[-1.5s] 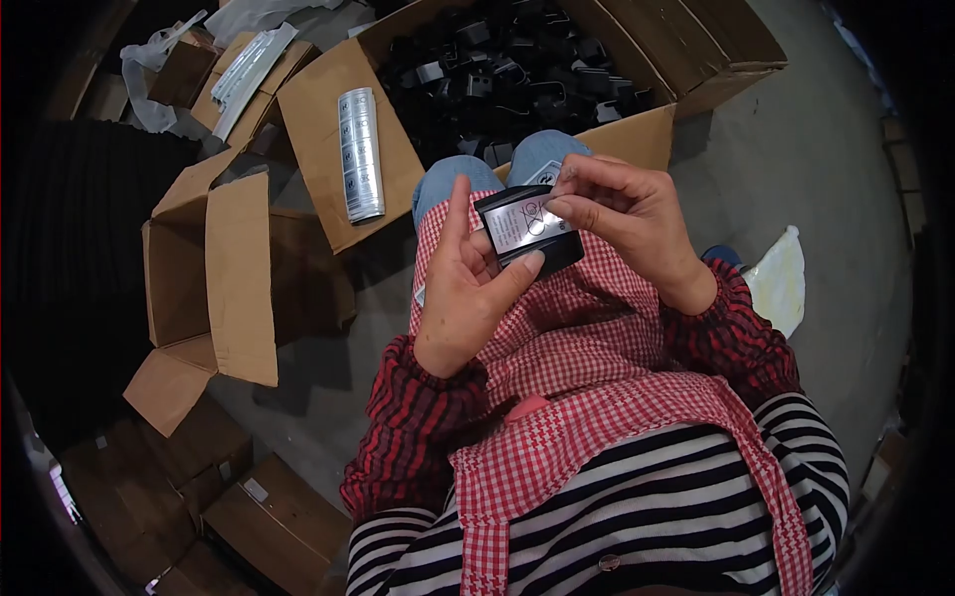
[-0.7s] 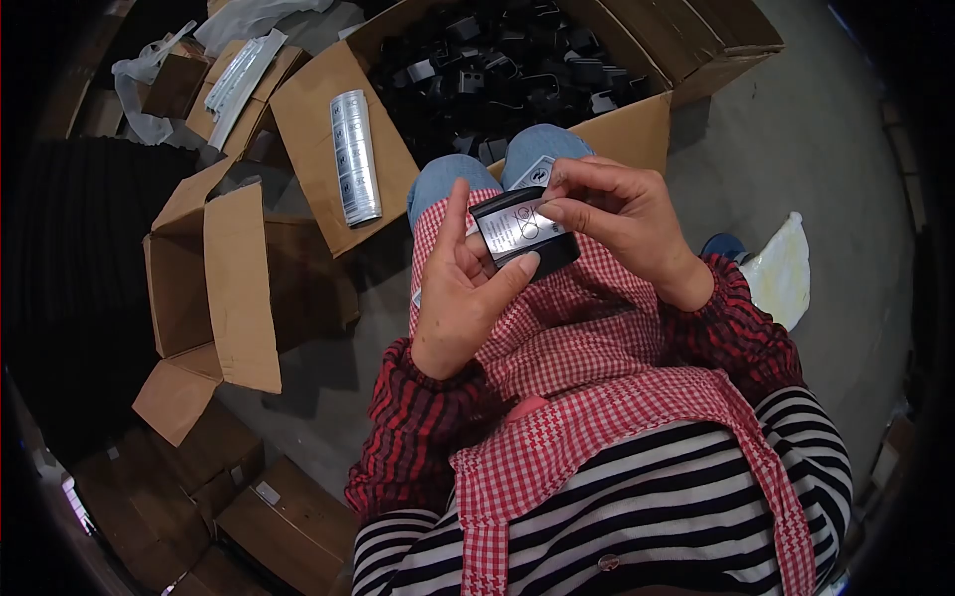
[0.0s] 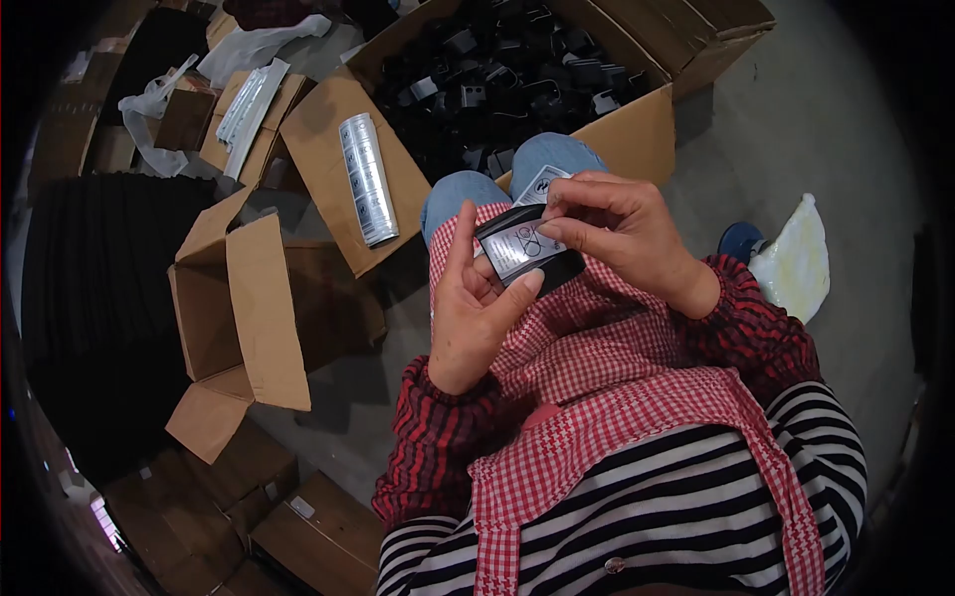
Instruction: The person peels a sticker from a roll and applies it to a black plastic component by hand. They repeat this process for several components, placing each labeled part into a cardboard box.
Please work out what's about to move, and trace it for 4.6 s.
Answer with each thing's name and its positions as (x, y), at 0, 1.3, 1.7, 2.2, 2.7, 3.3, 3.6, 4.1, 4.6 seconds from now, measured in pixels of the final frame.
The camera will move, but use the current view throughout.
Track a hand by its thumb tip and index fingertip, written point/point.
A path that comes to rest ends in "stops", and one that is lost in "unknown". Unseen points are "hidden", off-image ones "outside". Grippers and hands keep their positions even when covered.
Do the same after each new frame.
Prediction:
black plastic component: (530, 252) (534, 258) (534, 258) (530, 254) (541, 243) (552, 250) (547, 246) (532, 218) hidden
silver printed sticker: (524, 246) (526, 246) (527, 249) (525, 248) (532, 237) (542, 238) (536, 235) (522, 208) hidden
curled sheet of silver stickers: (542, 185) (542, 185) (542, 185) (542, 185) (542, 185) (542, 185) (542, 185) (542, 185) (517, 212)
left hand: (533, 275)/(469, 210) (521, 263)/(485, 213) (527, 264)/(486, 212) (524, 263)/(481, 213) (531, 256)/(480, 199) (477, 231)/(509, 201) (447, 223)/(505, 197) (450, 195)/(497, 176) (471, 195)/(476, 186)
right hand: (556, 230)/(545, 207) (559, 229)/(549, 208) (560, 237)/(551, 213) (551, 227)/(545, 188) (589, 179)/(567, 162) (570, 181)/(536, 206) (554, 184)/(527, 209) (527, 176)/(516, 186) outside

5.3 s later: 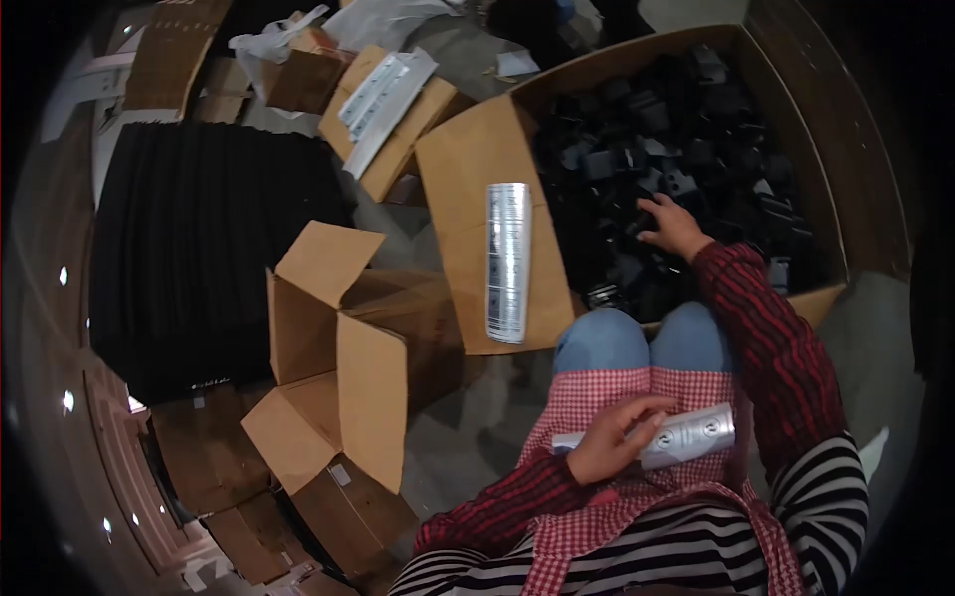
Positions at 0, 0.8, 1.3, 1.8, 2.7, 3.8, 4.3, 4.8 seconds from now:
curled sheet of silver stickers: (664, 438) (646, 517) (604, 529) (601, 533) (575, 539) (626, 567) stops
black plastic component: hidden (619, 436) (509, 485) (518, 515) (564, 535) (582, 560) (617, 556) (603, 545)
silver printed sticker: hidden hidden hidden hidden hidden outside (601, 588) (599, 585)
left hand: (659, 421)/(670, 400) (648, 437)/(643, 395) (506, 491)/(511, 462) (499, 544)/(530, 490) (585, 558)/(579, 546) (577, 572)/(555, 530) (607, 569)/(618, 539) (591, 559)/(602, 528)
right hand: (646, 240)/(646, 203) (643, 447)/(624, 431) (626, 536)/(615, 522) (639, 532)/(619, 534) (608, 578)/(612, 567) outside (625, 567)/outside (628, 590)/(633, 583)

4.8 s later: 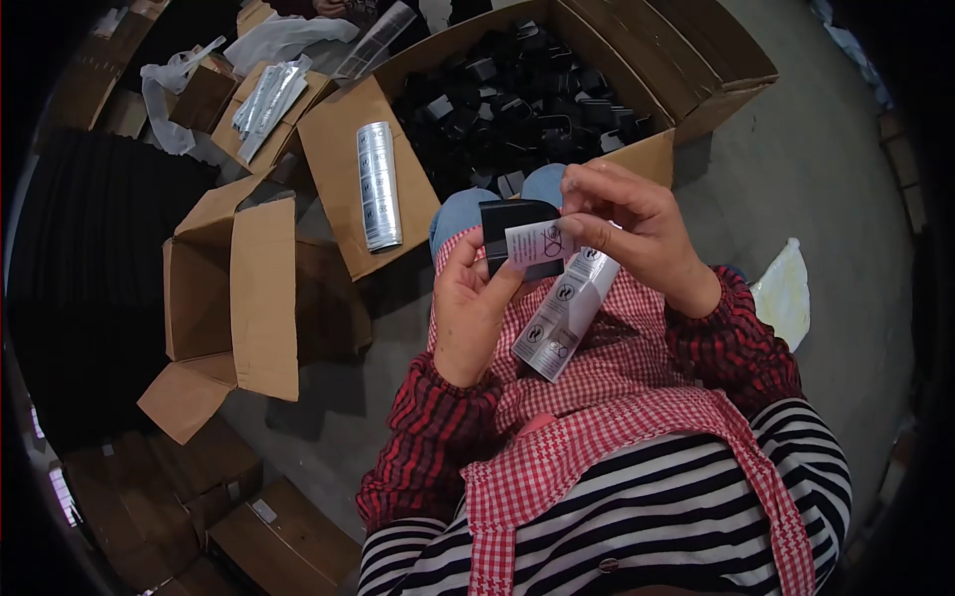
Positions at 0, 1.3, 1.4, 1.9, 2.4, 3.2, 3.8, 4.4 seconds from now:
black plastic component: (522, 238) (533, 251) (534, 251) (537, 255) (540, 255) (534, 256) (530, 243) (542, 241)
silver printed sticker: (540, 241) (533, 238) (533, 238) (537, 240) (541, 242) (529, 246) (521, 234) (534, 237)
left hand: (520, 258)/(509, 224) (529, 268)/(519, 231) (529, 270)/(519, 232) (531, 272)/(524, 235) (534, 275)/(527, 237) (510, 252)/(519, 241) (497, 245)/(505, 229) (513, 247)/(519, 225)
right hand: (576, 227)/(561, 182) (558, 225)/(550, 200) (557, 228)/(551, 202) (561, 230)/(556, 202) (563, 228)/(561, 205) (554, 228)/(548, 193) (575, 181)/(573, 191) (556, 201)/(530, 189)

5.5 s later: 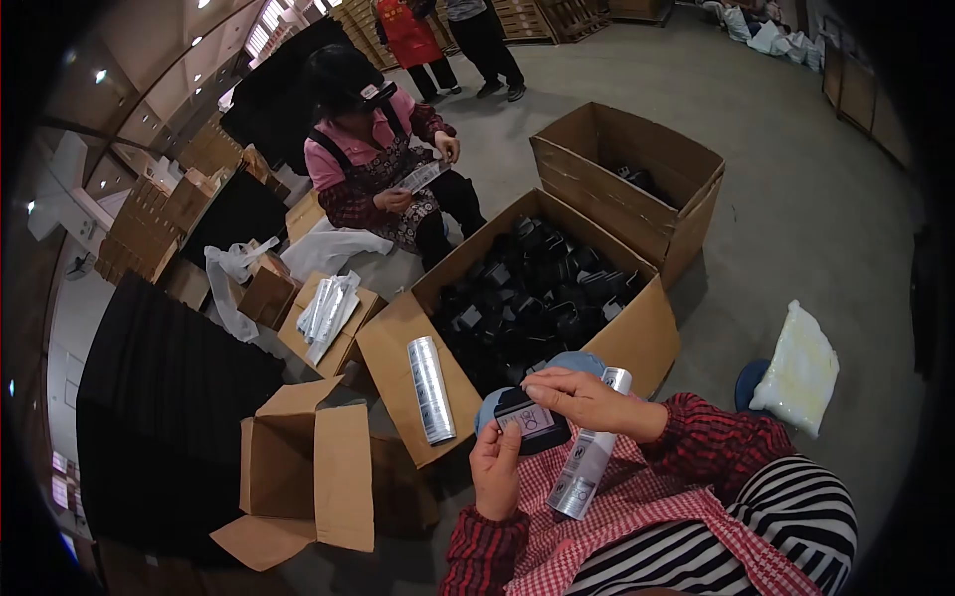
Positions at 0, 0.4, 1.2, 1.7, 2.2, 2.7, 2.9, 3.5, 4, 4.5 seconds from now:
curled sheet of silver stickers: (589, 447) (589, 447) (589, 447) (589, 447) (589, 447) (589, 447) (596, 431) (577, 429) (553, 446) (565, 457)
black plastic component: (531, 420) (529, 421) (533, 403) (558, 376) hidden hidden hidden hidden hidden hidden
silver printed sticker: (525, 420) (523, 417) (525, 401) (550, 369) hidden hidden hidden hidden hidden hidden
black plastic component: hidden hidden hidden hidden hidden hidden hidden (537, 313) (487, 404) (485, 443)
left hand: (510, 427)/(517, 412) (505, 426)/(516, 409) (499, 407)/(519, 393) (511, 394)/(530, 388) (511, 414)/(523, 411) (520, 416)/(524, 411) (550, 427)/(545, 406) (542, 437)/(538, 406) (478, 399)/(461, 383) (472, 444)/(446, 427)
right hand: (536, 394)/(523, 385) (535, 410)/(524, 388) (540, 397)/(527, 371) (558, 353)/(551, 357) (595, 250)/(588, 261) (557, 344)/(547, 333) (541, 373)/(519, 367) (521, 293)/(515, 282) (482, 381)/(459, 327) (575, 463)/(545, 427)

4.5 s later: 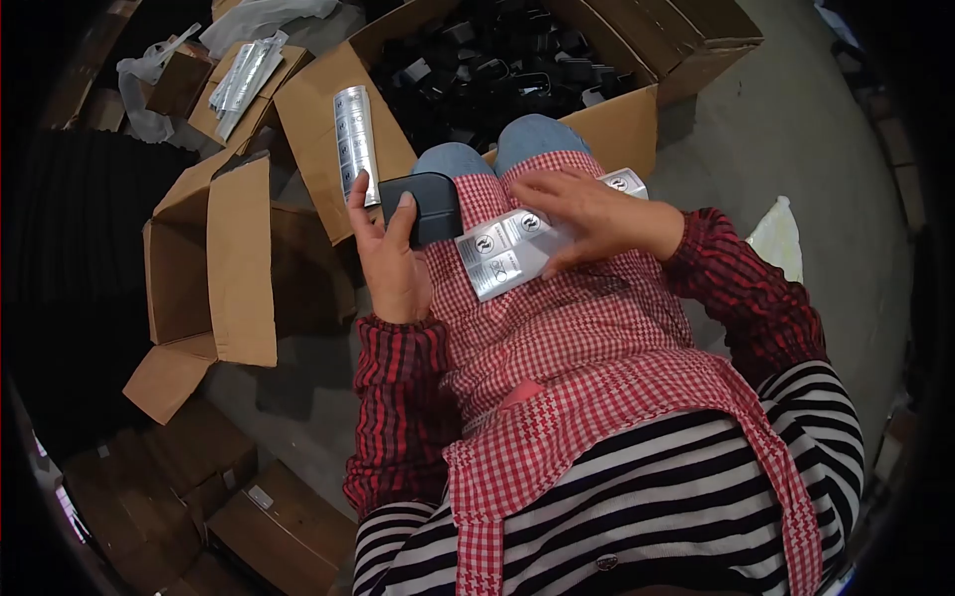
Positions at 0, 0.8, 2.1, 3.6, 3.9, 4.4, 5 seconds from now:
curled sheet of silver stickers: (534, 238) (509, 185) (534, 96) (237, 42) (239, 75) (260, 84) (260, 84)
black plastic component: (419, 209) (530, 263) (530, 263) (530, 263) (530, 263) (530, 263) (531, 253)
silver printed sticker: hidden hidden hidden hidden hidden (491, 79) (507, 107)
left hand: (408, 196)/(370, 174) (490, 208)/(454, 167) (490, 183)/(481, 148) (224, 56)/(212, 46) (229, 69)/(203, 91) (359, 13)/(358, 16) (512, 222)/(485, 218)
right hand: (544, 250)/(512, 191) (537, 168)/(497, 131) (524, 155)/(512, 121) (516, 122)/(511, 76) (511, 120)/(502, 74) (524, 111)/(527, 71) (553, 165)/(552, 102)

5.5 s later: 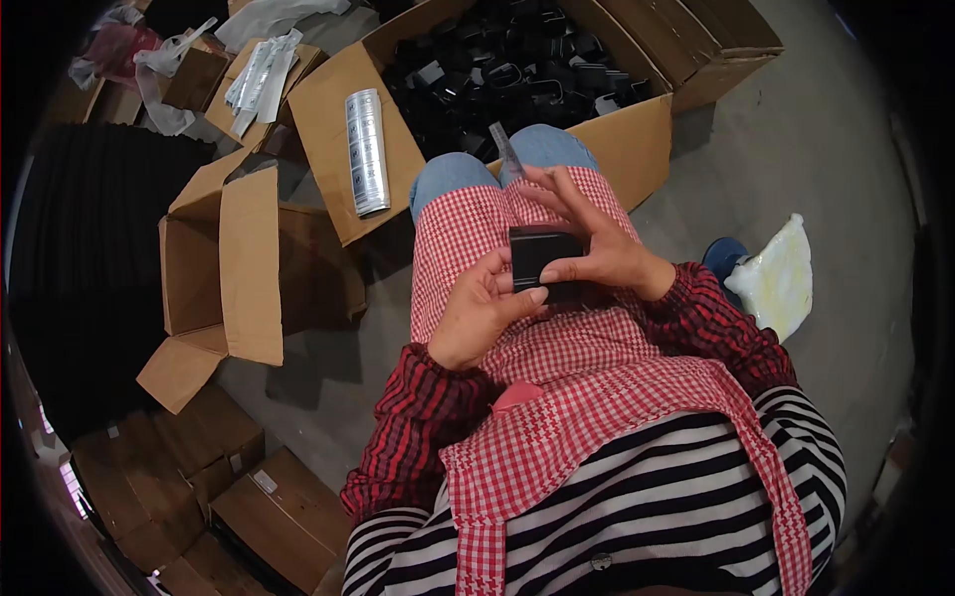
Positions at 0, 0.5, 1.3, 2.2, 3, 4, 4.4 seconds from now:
black plastic component: (546, 265) (502, 231) (499, 224) (497, 236) (497, 240) (480, 225) (466, 214)
silver printed sticker: (506, 152) (474, 97) (483, 212) (489, 222) (491, 225) (487, 214) (476, 205)
left hand: (542, 292)/(538, 254) (491, 251)/(486, 217) (477, 242)/(477, 211) (483, 252)/(482, 218) (486, 255)/(484, 219) (479, 235)/(482, 209) (458, 229)/(462, 206)
right hand: (548, 275)/(548, 154) (524, 141)/(540, 57) (511, 199)/(508, 185) (511, 211)/(508, 201) (516, 209)/(510, 201) (522, 212)/(517, 155) (528, 201)/(537, 125)

